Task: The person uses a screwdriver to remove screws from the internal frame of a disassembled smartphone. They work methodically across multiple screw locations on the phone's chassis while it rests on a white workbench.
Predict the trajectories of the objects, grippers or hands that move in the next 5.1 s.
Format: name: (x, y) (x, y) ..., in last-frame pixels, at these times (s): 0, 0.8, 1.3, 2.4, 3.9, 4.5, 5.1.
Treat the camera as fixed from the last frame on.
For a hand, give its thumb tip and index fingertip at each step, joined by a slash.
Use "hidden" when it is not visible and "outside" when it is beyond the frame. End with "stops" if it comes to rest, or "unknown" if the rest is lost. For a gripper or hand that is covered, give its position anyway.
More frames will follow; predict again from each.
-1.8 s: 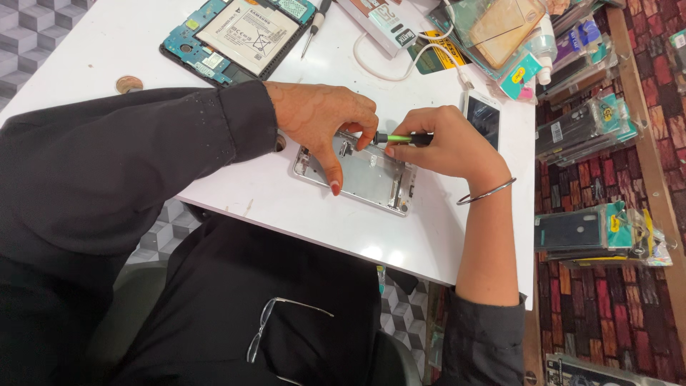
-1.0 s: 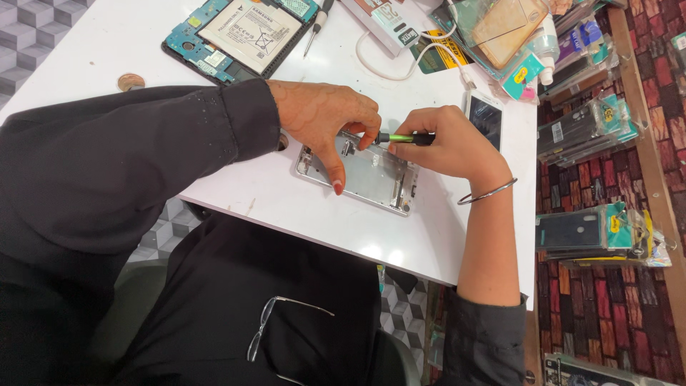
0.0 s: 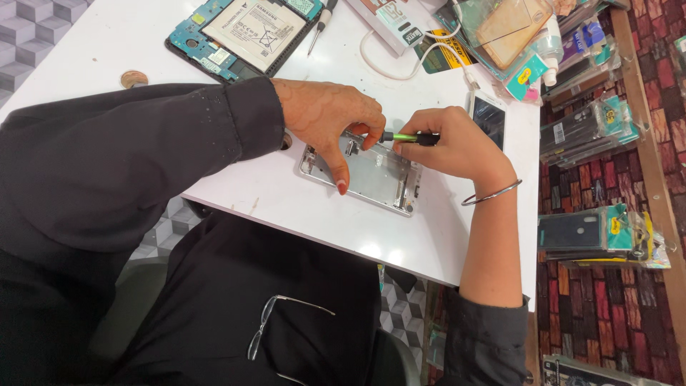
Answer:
silver smartphone chassis: (360, 172) (362, 171) (361, 171) (363, 173) (357, 148) stops
green and black screwdriver: (418, 138) (419, 139) (419, 138) (447, 76) (435, 81) (431, 82) (425, 84)
left hand: (338, 193)/(357, 148) (340, 193)/(357, 147) (339, 194)/(357, 147) (345, 205)/(400, 144) (356, 182)/(374, 122) stops
right hand: (401, 151)/(402, 145) (403, 154)/(403, 146) (407, 152)/(402, 146) (439, 85)/(443, 81) (415, 95)/(479, 46) (408, 99)/(471, 47) (400, 104)/(462, 49)

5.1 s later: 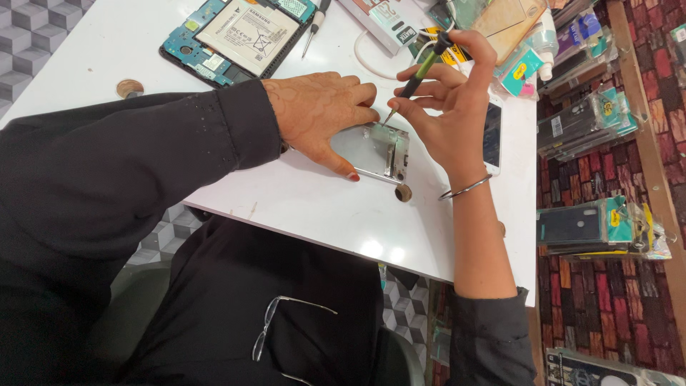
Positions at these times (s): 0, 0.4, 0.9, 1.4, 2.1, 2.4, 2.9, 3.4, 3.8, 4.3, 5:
green and black screwdriver: (416, 79) (422, 81) (421, 86) (420, 90) (424, 89) (423, 90) (420, 86) (421, 86) (418, 88) (422, 86) (392, 87)
left hand: (351, 180)/(368, 119) (352, 178)/(370, 118) (354, 179)/(373, 117) (354, 178)/(376, 109) (331, 160)/(339, 111) (331, 159)/(340, 113) (331, 161)/(340, 115) (331, 161)/(343, 116) (331, 161)/(341, 115) (332, 162)/(342, 117) (331, 167)/(342, 120)
right hand: (392, 100)/(451, 44) (411, 93)/(458, 56) (413, 88)/(458, 57) (403, 90)/(456, 57) (428, 93)/(466, 69) (413, 89)/(467, 63) (420, 85)/(458, 51) (419, 89)/(459, 64) (413, 91)/(450, 64) (412, 84)/(457, 56) (383, 101)/(388, 70)

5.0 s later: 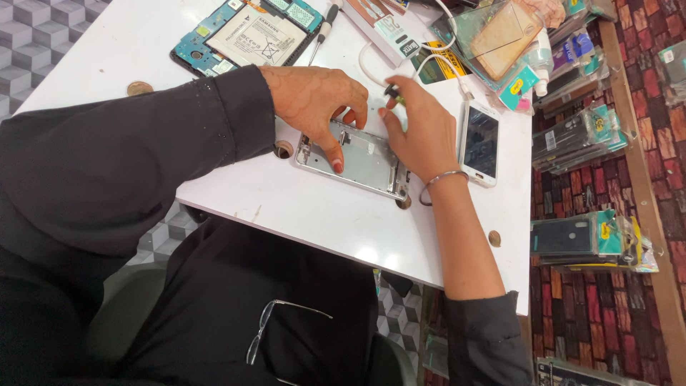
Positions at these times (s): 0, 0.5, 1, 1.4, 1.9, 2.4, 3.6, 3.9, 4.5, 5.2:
green and black screwdriver: (393, 100) (386, 107) (384, 105) (384, 106) (395, 97) (397, 103) (410, 109) (411, 109) stops
right hand: (385, 113)/(390, 84) (377, 113)/(382, 104) (380, 111)/(380, 100) (376, 112)/(380, 104) (390, 103)/(397, 97) (385, 106)/(397, 107) (395, 112)/(403, 106) (399, 112)/(404, 107) (397, 115)/(403, 107) (402, 112)/(405, 107)

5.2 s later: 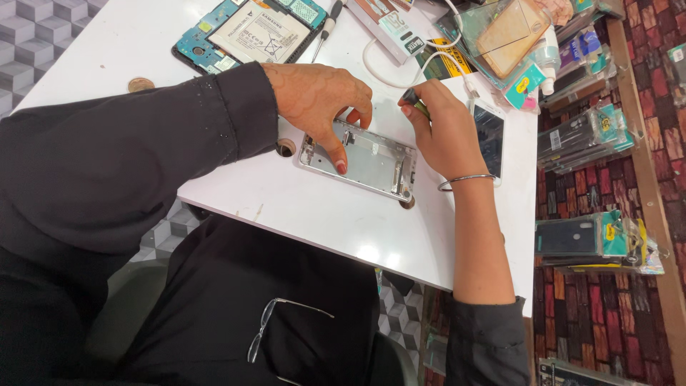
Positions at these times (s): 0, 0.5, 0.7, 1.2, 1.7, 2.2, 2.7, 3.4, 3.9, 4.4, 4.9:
green and black screwdriver: (420, 106) (423, 108) (425, 108) (425, 105) (425, 105) (426, 100) (425, 101) (422, 111) (420, 163) (414, 166) (406, 134)
right hand: (407, 109)/(409, 103) (407, 104)/(412, 95) (408, 107)/(414, 92) (411, 103)/(412, 94) (411, 103)/(413, 98) (412, 102)/(415, 98) (411, 102)/(410, 102) (402, 112)/(401, 110) (399, 189)/(389, 182) (391, 192)/(380, 183) (391, 145)/(386, 137)

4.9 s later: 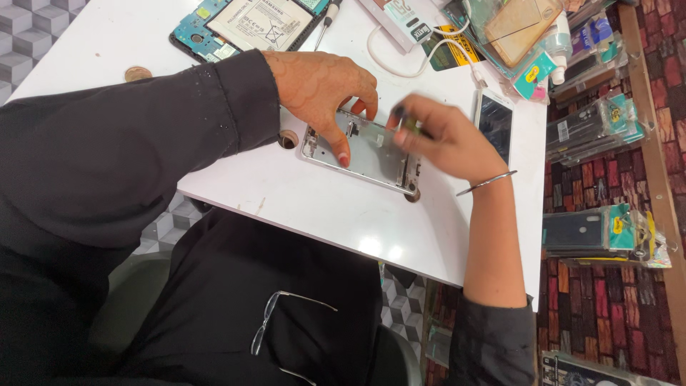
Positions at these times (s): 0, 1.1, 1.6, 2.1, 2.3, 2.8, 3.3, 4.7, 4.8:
silver smartphone chassis: (361, 151) (377, 151) (370, 152) (366, 152) (366, 152) (366, 151) (366, 150) (372, 104) (377, 96)
green and black screwdriver: (415, 124) (466, 75) (419, 101) (399, 124) (399, 124) (400, 125) (401, 125) (482, 67) (499, 62)
left hand: (339, 170)/(362, 121) (342, 169)/(396, 121) (341, 172)/(390, 119) (339, 172)/(387, 117) (340, 174)/(389, 114) (341, 173)/(390, 115) (340, 174)/(390, 114) (366, 118)/(392, 68) (369, 103)/(395, 66)
right hand: (399, 136)/(394, 127) (446, 82)/(456, 67) (410, 116)/(447, 45) (394, 141)/(410, 66) (394, 142)/(410, 66) (395, 145)/(412, 66) (396, 143)/(413, 68) (466, 80)/(550, 31) (483, 69)/(571, 33)

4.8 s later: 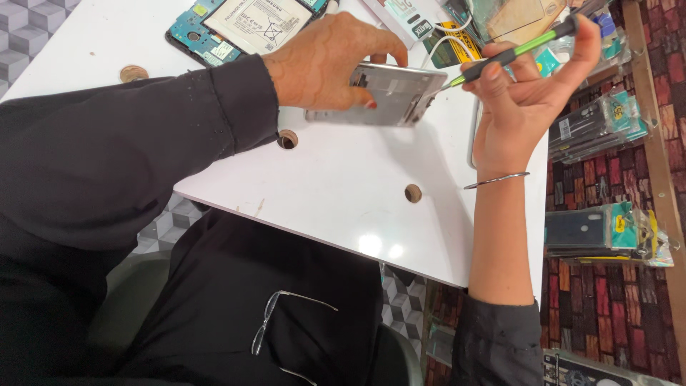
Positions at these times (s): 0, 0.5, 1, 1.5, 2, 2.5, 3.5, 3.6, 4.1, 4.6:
silver smartphone chassis: (376, 94) (388, 91) (396, 72) (374, 38) (380, 31) (371, 89) (361, 114) (362, 114) (359, 124) (353, 126)
green and black screwdriver: (502, 59) (515, 53) (523, 53) (402, 99) (343, 165) (365, 148) (357, 139) (358, 139) (346, 135) (350, 131)
left hand: (369, 102)/(395, 64) (358, 83)/(387, 88) (372, 69)/(392, 66) (380, 15)/(365, 8) (377, 10)/outside (376, 77)/(377, 58) (364, 98)/(371, 88) (364, 98)/(370, 88) (357, 102)/(371, 89) (355, 103)/(370, 97)
right hand: (485, 66)/(575, 29) (505, 52)/(599, 31) (523, 52)/(604, 34) (390, 126)/(392, 96) (323, 181)/(322, 170) (350, 160)/(347, 152) (372, 143)/(351, 133) (372, 144)/(352, 134) (338, 148)/(338, 132) (339, 143)/(341, 131)

